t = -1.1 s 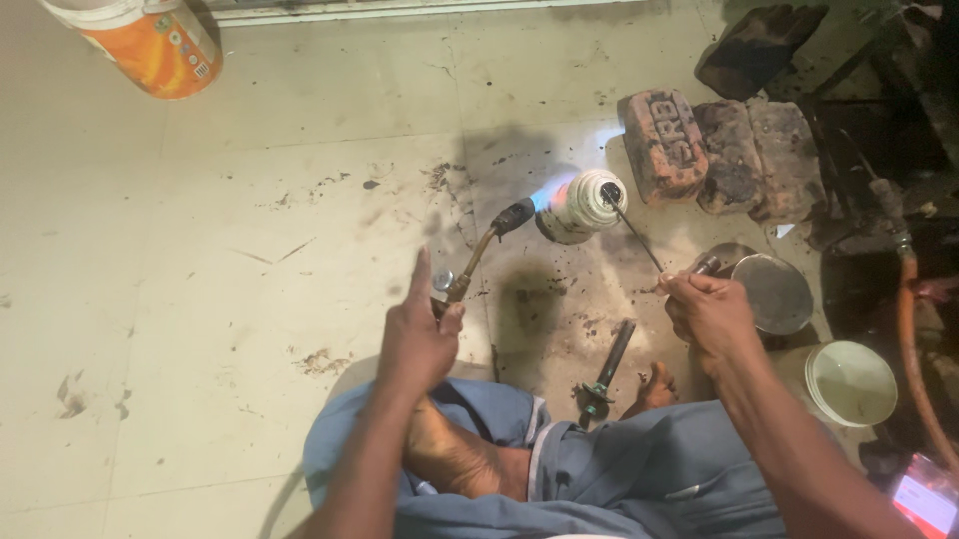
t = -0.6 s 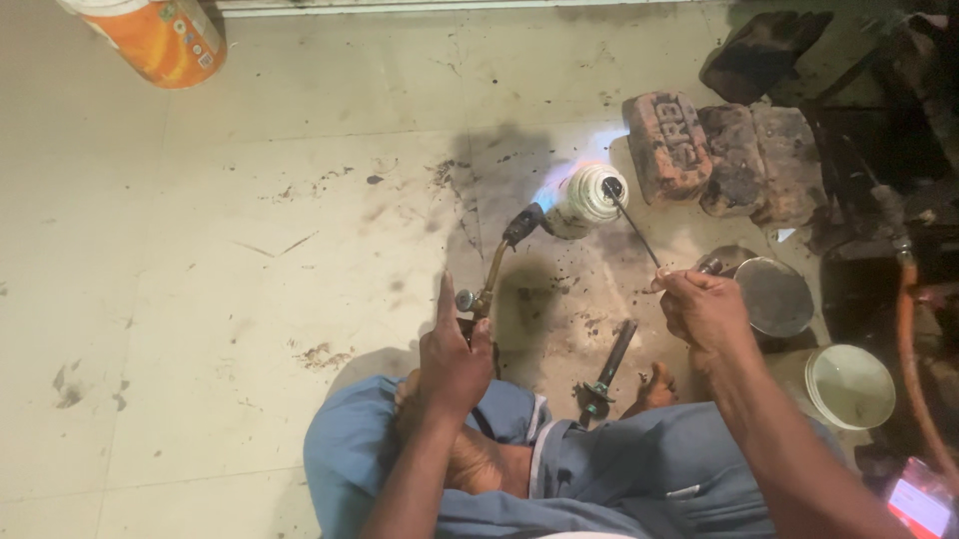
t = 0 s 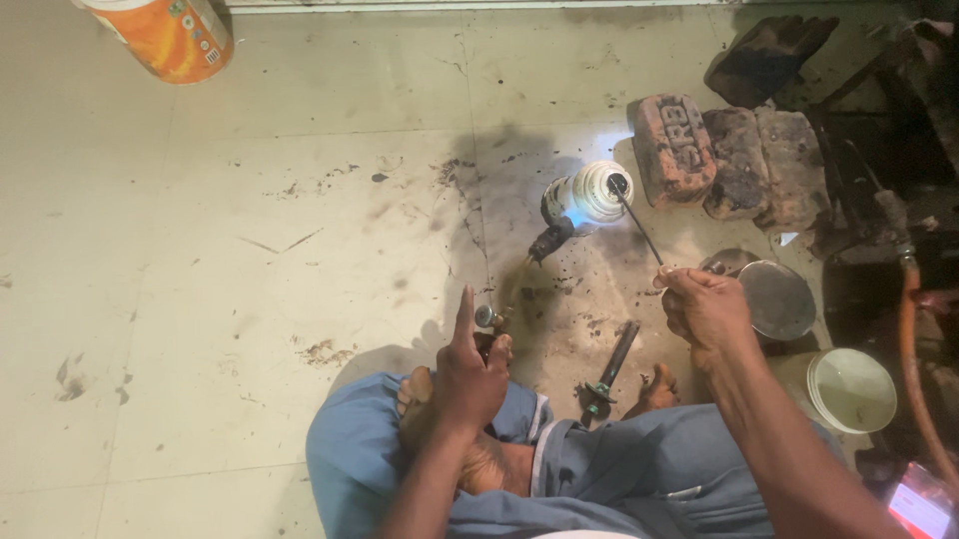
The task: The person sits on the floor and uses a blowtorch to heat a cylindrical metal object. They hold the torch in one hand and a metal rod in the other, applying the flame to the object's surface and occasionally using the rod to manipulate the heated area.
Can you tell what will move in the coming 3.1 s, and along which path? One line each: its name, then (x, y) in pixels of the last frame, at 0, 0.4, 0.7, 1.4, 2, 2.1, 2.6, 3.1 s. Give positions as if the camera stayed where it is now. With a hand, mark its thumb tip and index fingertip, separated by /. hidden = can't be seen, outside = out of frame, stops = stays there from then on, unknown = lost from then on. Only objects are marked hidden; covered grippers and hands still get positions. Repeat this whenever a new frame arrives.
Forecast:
gas blowtorch: (517, 280) (503, 288) (512, 281) (565, 310) (563, 310) (561, 309) (556, 308) (542, 306)
left hand: (503, 341)/(465, 287) (496, 346)/(452, 302) (506, 343)/(462, 296) (562, 374)/(516, 322) (562, 373)/(515, 322) (560, 373)/(514, 322) (555, 377)/(511, 324) (543, 365)/(502, 321)

